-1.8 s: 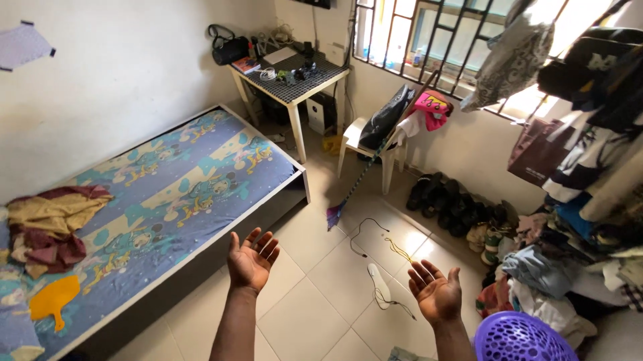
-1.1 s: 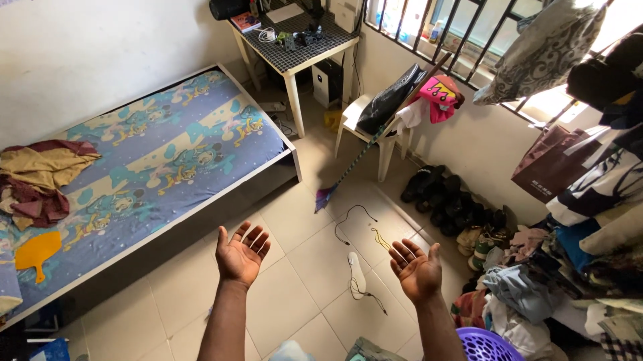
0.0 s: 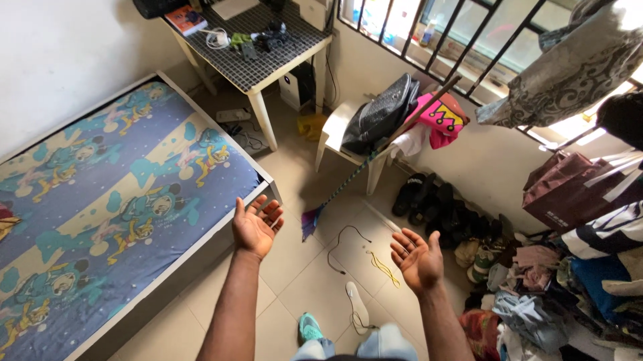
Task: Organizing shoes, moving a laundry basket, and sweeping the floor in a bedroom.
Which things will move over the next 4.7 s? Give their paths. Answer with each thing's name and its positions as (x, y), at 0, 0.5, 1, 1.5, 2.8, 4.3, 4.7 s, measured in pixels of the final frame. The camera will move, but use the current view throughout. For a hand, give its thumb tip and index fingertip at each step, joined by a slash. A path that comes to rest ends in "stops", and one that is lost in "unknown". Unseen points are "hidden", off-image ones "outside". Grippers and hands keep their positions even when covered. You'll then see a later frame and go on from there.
broom with wooden handle and purple-blue head: (372, 158) (372, 158) (372, 158) (371, 166) (357, 134) (268, 133) (280, 138)
left hand: (237, 198)/(263, 199) (257, 166)/(279, 168) (296, 135)/(318, 133) (312, 119)/(331, 117) (340, 124)/(347, 130) (278, 119)/(276, 122) (285, 114)/(287, 122)
right hand: (439, 231)/(404, 229) (445, 180)/(414, 183) (454, 113)/(428, 122) (434, 98)/(444, 96) (406, 40)/(403, 67) (269, 103)/(272, 101) (270, 79)/(272, 81)

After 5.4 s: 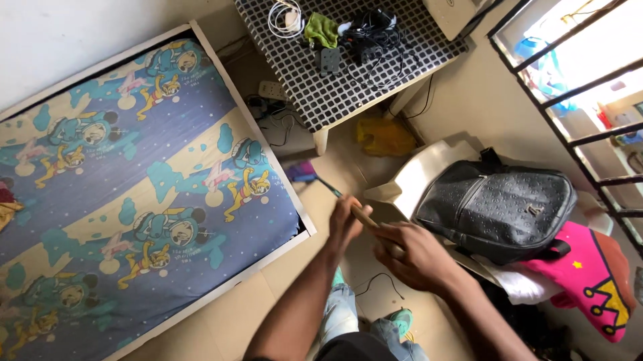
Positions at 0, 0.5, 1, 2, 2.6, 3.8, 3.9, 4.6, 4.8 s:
broom with wooden handle and purple-blue head: (340, 196) (374, 181) (388, 221) (431, 278) (431, 275) (390, 272) (392, 286) outside outside
left hand: (368, 208)/(356, 206) (403, 190)/(395, 193) (418, 229)/(406, 235) (432, 274)/(432, 274) (425, 246)/(416, 252) (400, 281)/(391, 261) (403, 294)/(400, 279) outside outside
right hand: (376, 251)/(365, 223) (429, 229)/(425, 218) (440, 248)/(429, 231) (434, 277)/(451, 294) (466, 316)/(470, 322) (414, 348)/(413, 341) outside/(417, 355) outside outside

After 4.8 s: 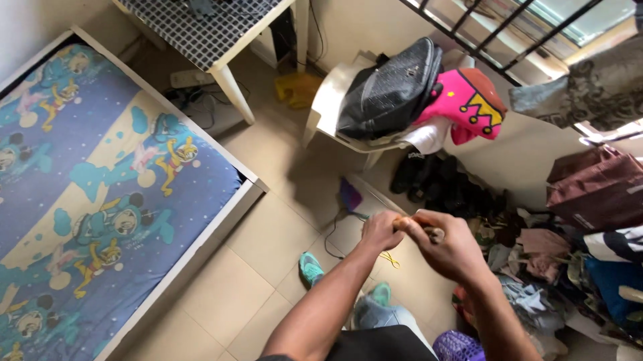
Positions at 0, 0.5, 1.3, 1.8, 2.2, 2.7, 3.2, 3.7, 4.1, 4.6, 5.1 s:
broom with wooden handle and purple-blue head: (366, 219) (425, 282) outside outside outside outside (483, 287) (427, 308) (430, 257) (334, 340) (268, 295)
yellow string: (389, 259) (389, 259) (396, 306) outside outside outside outside (273, 318) (269, 299) stops
left hand: (403, 229)/(402, 226) (462, 281)/(456, 284) (457, 356)/(450, 351) outside outside/(383, 357) outside (512, 276)/(498, 278) (446, 288)/(440, 293) (457, 239)/(449, 240) (362, 296)/(359, 301) (308, 273)/(300, 266)
right hand: (404, 224)/(410, 225) (517, 293)/(507, 301) outside outside outside outside (584, 327)/(563, 325) (506, 298)/(494, 308) (518, 270)/(503, 278) (394, 311)/(391, 325) (283, 349)/(281, 330)

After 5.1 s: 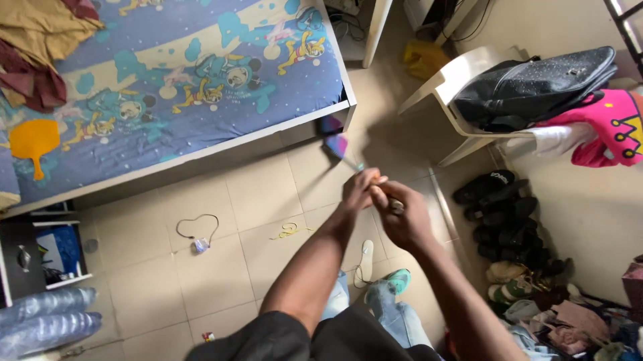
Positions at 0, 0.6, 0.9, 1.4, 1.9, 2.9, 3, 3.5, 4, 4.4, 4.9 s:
broom with wooden handle and purple-blue head: (359, 167) (331, 173) (299, 179) (286, 187) (268, 253) (274, 352) outside (234, 313) (126, 299) (67, 360) (148, 258)
short black cable: (196, 220) (196, 220) (196, 220) (196, 220) (196, 220) (196, 220) (196, 220) (196, 220) (196, 220) outside outside
small crumpled blue-white wrapper: (200, 246) (200, 246) (200, 246) (200, 246) (200, 246) (200, 246) (200, 246) (200, 246) (200, 246) outside hidden
left hand: (386, 185)/(382, 177) (376, 170)/(368, 179) (333, 179)/(326, 183) (331, 177)/(328, 181) (311, 229)/(315, 229) (321, 324)/(316, 322) (313, 338)/(306, 338) (286, 298)/(284, 294) (188, 277)/(186, 279) (142, 301)/(145, 309) (161, 248)/(170, 259)
right hand: (375, 192)/(374, 184) (382, 173)/(379, 193) (335, 184)/(336, 184) (325, 182)/(328, 190) (336, 204)/(330, 226) outside outside outside (113, 340)/(135, 332) (45, 356)/(73, 352) (148, 338)/(165, 282)

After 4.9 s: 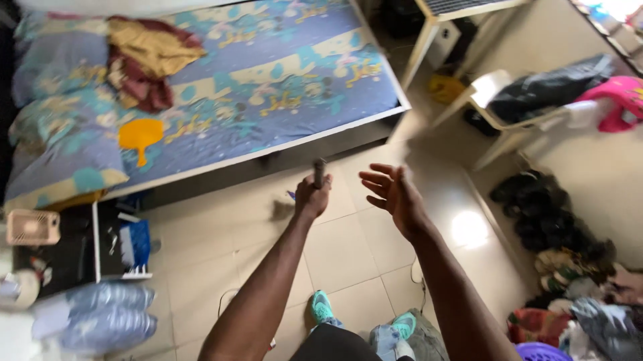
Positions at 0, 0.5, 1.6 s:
broom with wooden handle and purple-blue head: (315, 185) (348, 190) (338, 193)
left hand: (330, 172)/(328, 187) (360, 160)/(353, 175) (342, 155)/(336, 176)
right hand: (403, 166)/(370, 166) (524, 210)/(470, 190) (520, 216)/(468, 198)

